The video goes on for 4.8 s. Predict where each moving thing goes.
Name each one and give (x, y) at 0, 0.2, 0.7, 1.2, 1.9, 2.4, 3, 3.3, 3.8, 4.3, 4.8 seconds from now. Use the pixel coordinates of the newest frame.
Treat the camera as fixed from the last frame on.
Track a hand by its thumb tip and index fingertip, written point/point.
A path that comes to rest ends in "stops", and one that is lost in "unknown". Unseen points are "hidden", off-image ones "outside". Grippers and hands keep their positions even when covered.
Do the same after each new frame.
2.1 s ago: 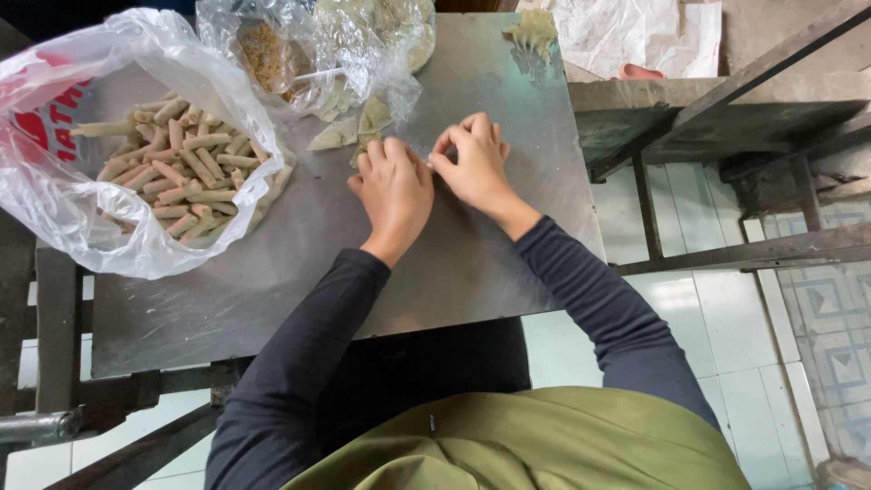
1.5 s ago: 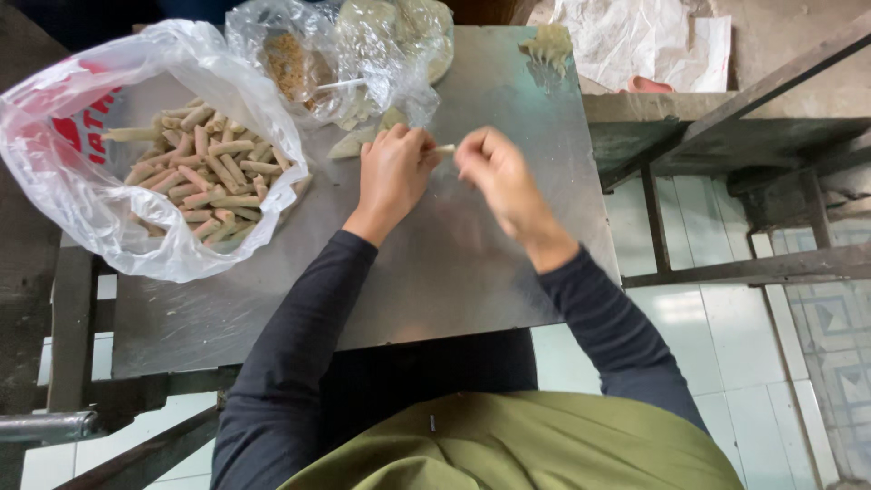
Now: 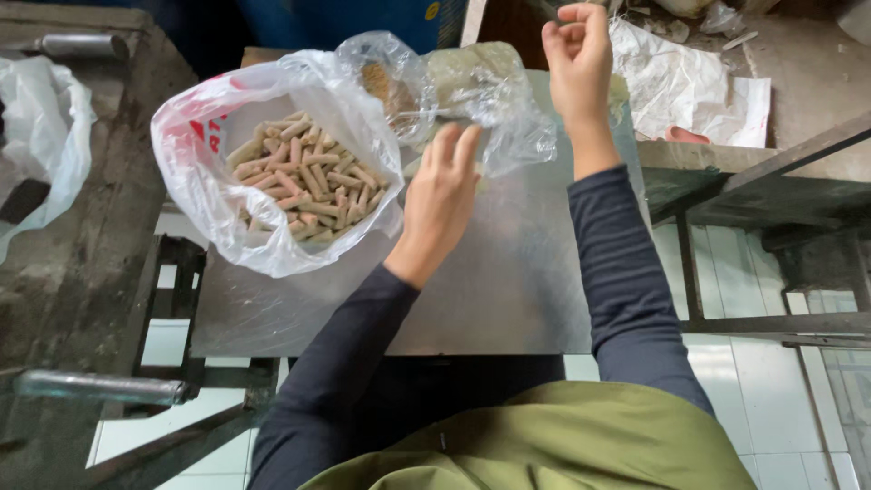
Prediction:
clear plastic bag of wrappers: (483, 93) (483, 93) (486, 85) (490, 83) (485, 87) (505, 94) (517, 107) stops
stack of pale triangular wrappers: hidden hidden hidden hidden hidden (506, 82) (566, 168) (553, 177) (625, 173) (628, 181) (620, 152)
stack of pale triangular wrappers: hidden hidden hidden hidden hidden hidden (553, 161) (543, 173) (581, 206) (495, 118) (536, 126)
left hand: (474, 176)/(475, 135) (492, 150)/(509, 123) (544, 139)/(518, 91) (487, 136)/(507, 116) (460, 152)/(486, 132) (460, 139)/(481, 119) (562, 197)/(545, 163) (544, 189)/(531, 166) (565, 206)/(583, 186) (489, 105)/(494, 96) (456, 145)/(466, 123)
right hand: (549, 23)/(562, 17) (534, 128)/(566, 80) (546, 141)/(570, 107) (528, 138)/(511, 125) (494, 98)/(493, 80) (536, 79)/(531, 58) (569, 198)/(594, 162) (544, 212)/(560, 175) (645, 181)/(640, 164) (662, 181)/(648, 148) (626, 153)/(636, 143)

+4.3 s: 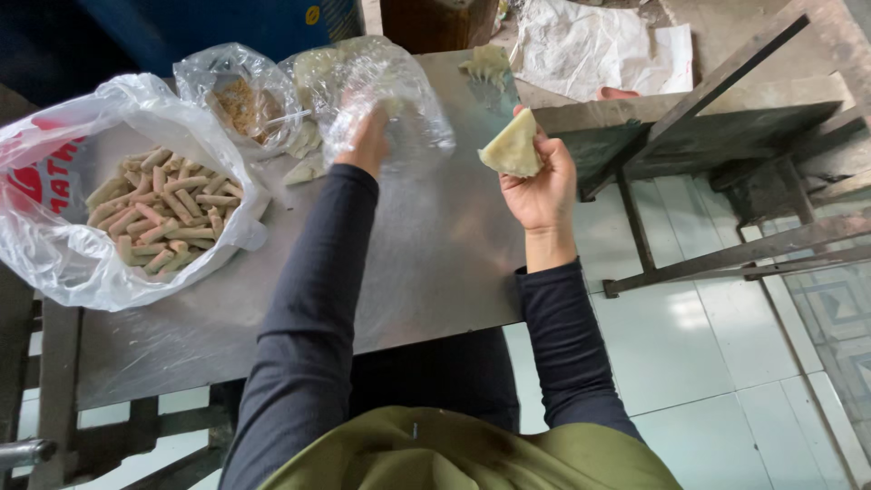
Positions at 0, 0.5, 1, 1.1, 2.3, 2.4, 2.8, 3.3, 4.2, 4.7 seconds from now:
clear plastic bag of wrappers: (367, 95) (367, 95) (355, 99) (349, 96) (342, 94) (342, 94) (346, 86) (352, 53) (348, 72) (349, 86)
stack of pale triangular wrappers: (513, 147) (511, 120) (404, 147) (371, 156) (392, 106) (354, 104) (379, 187) (348, 83) (374, 143) (399, 144)
left hand: (376, 97)/(380, 87) (305, 145)/(302, 122) (359, 79)/(355, 39) (366, 106)/(338, 57) (380, 117)/(385, 93) (345, 126)/(344, 101) (364, 194)/(371, 174) (347, 87)/(366, 80) (351, 133)/(373, 123) (393, 144)/(396, 127)
right hand: (542, 141)/(524, 111) (514, 120)/(524, 108) (329, 174)/(327, 163) (376, 162)/(363, 153) (440, 105)/(449, 104) (435, 122)/(445, 129) (377, 122)/(397, 104) (402, 42)/(389, 24) (391, 91)/(379, 82) (419, 125)/(417, 107)

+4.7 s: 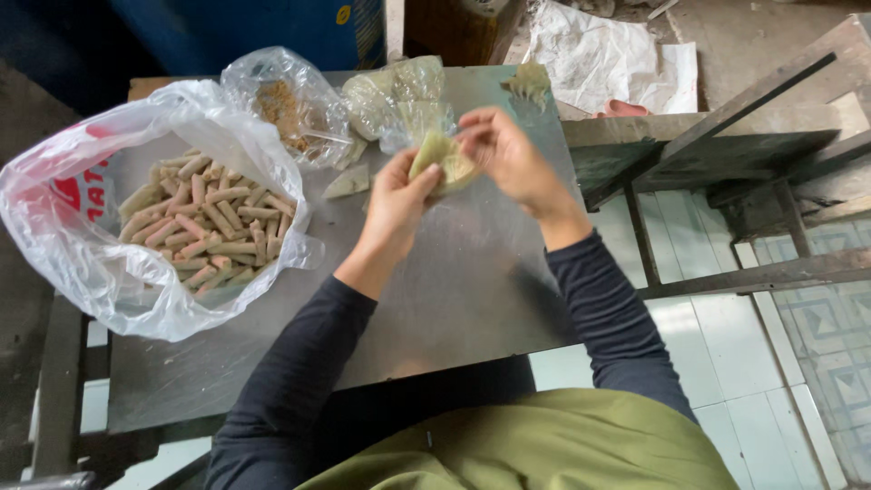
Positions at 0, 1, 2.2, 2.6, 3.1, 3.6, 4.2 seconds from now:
stack of pale triangular wrappers: (442, 162) (439, 183) (442, 194) (445, 189) (438, 185) (444, 184) (431, 193)
thin pale wrapper sheet: hidden hidden hidden hidden hidden (459, 175) (504, 136)
left hand: (437, 163)/(440, 144) (447, 197)/(447, 170) (427, 191)/(437, 183) (405, 175)/(442, 176) (448, 207)/(443, 173) (444, 197)/(442, 169) (425, 187)/(425, 180)
right hand: (468, 145)/(465, 126) (459, 187)/(459, 186) (496, 159)/(484, 149) (478, 184)/(471, 161) (459, 201)/(453, 195) (470, 177)/(467, 174) (522, 129)/(517, 126)

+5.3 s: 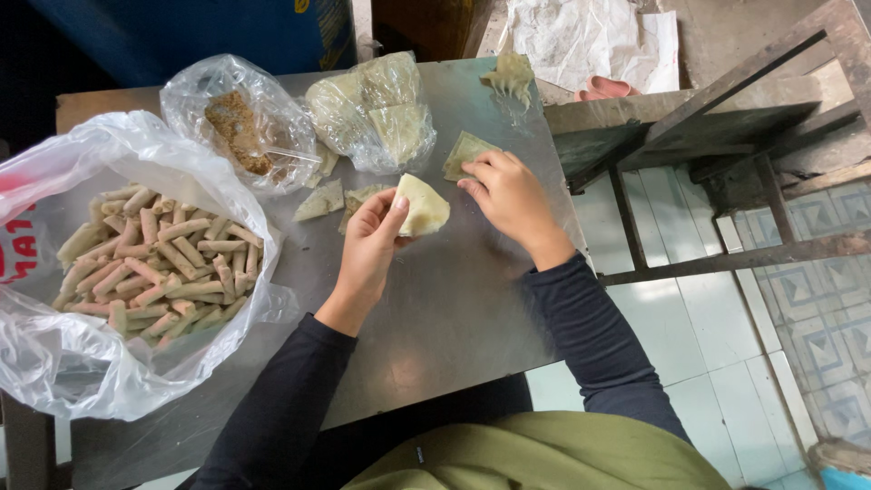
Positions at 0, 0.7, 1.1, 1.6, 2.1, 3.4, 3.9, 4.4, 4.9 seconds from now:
thin pale wrapper sheet: hidden hidden (423, 203) (505, 141) (471, 160) (481, 161) (481, 161) hidden hidden
thin pale wrapper sheet: hidden hidden hidden hidden hidden (427, 205) (422, 215) (477, 158) (471, 166)
left hand: (402, 201)/(413, 191) (416, 210)/(420, 184) (426, 215)/(419, 184) (401, 203)/(404, 196) (402, 202)/(405, 195) (434, 228)/(422, 188) (422, 217)/(418, 201) (407, 205)/(408, 198) (407, 205)/(409, 196)
right hand: (464, 180)/(462, 160) (443, 224)/(437, 209) (442, 209)/(435, 204) (509, 135)/(507, 130) (482, 176)/(471, 172) (445, 210)/(435, 206) (438, 222)/(438, 212) (499, 162)/(491, 155) (491, 183)/(478, 180)

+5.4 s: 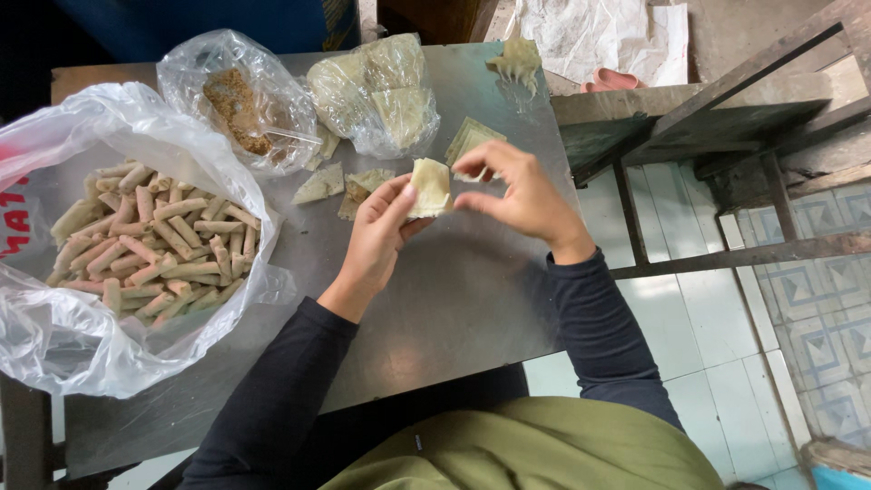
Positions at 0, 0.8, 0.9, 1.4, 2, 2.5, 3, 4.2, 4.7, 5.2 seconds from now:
thin pale wrapper sheet: hidden (468, 155) (490, 142) (478, 154) (522, 129) (480, 154) (491, 153) stops
left hand: (409, 191)/(422, 175) (421, 200)/(422, 180) (417, 198)/(417, 179) (416, 197)/(415, 178) (414, 197)/(414, 176) (416, 198)/(415, 177) (414, 201)/(421, 177) (426, 203)/(421, 173) (416, 198)/(413, 193) (407, 189)/(410, 188)
right hand: (460, 198)/(461, 170) (476, 161)/(465, 151) (504, 136)/(493, 126) (491, 175)/(484, 170) (525, 127)/(526, 124) (487, 176)/(483, 173) (462, 190)/(473, 168) (446, 184)/(445, 185) (471, 179)/(467, 168) (557, 124)/(555, 112)

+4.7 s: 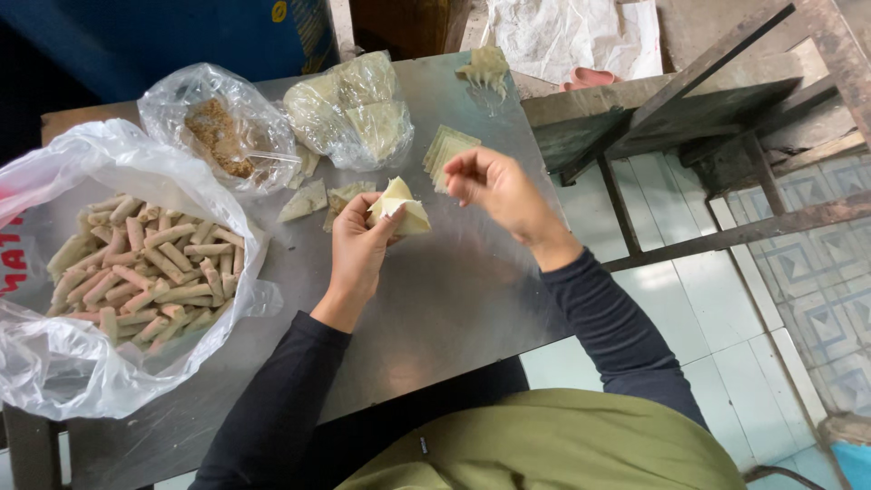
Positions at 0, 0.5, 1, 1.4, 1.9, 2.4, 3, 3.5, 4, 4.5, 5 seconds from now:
stack of pale triangular wrappers: (400, 208) (403, 202) (404, 203) (411, 203) (419, 203) (417, 205) (406, 203) (411, 203) (430, 211) (415, 202) (420, 204)
thin pale wrapper sheet: hidden (532, 122) (462, 167) (463, 165) (463, 165) hidden hidden hidden hidden hidden hidden
thin pale wrapper sheet: hidden hidden hidden hidden (424, 202) (448, 172) (464, 172) (464, 174) hidden hidden hidden
thin pale wrapper sheet: hidden hidden hidden hidden hidden hidden hidden hidden (438, 195) (465, 179) (465, 176)
left hand: (400, 206)/(396, 201) (390, 198)/(393, 197) (391, 199)/(395, 196) (383, 196)/(406, 194) (417, 228)/(418, 184) (402, 206)/(409, 192) (397, 204)/(402, 190) (404, 213)/(406, 189) (425, 233)/(427, 190) (409, 219)/(411, 183) (419, 228)/(415, 185)
right hand: (449, 182)/(445, 173) (529, 122)/(525, 111) (480, 183)/(470, 178) (447, 211)/(457, 176) (436, 211)/(431, 204) (473, 165)/(466, 161) (479, 188)/(471, 184) (471, 201)/(466, 190) (447, 203)/(448, 197) (478, 191)/(472, 186) (470, 197)/(468, 190)

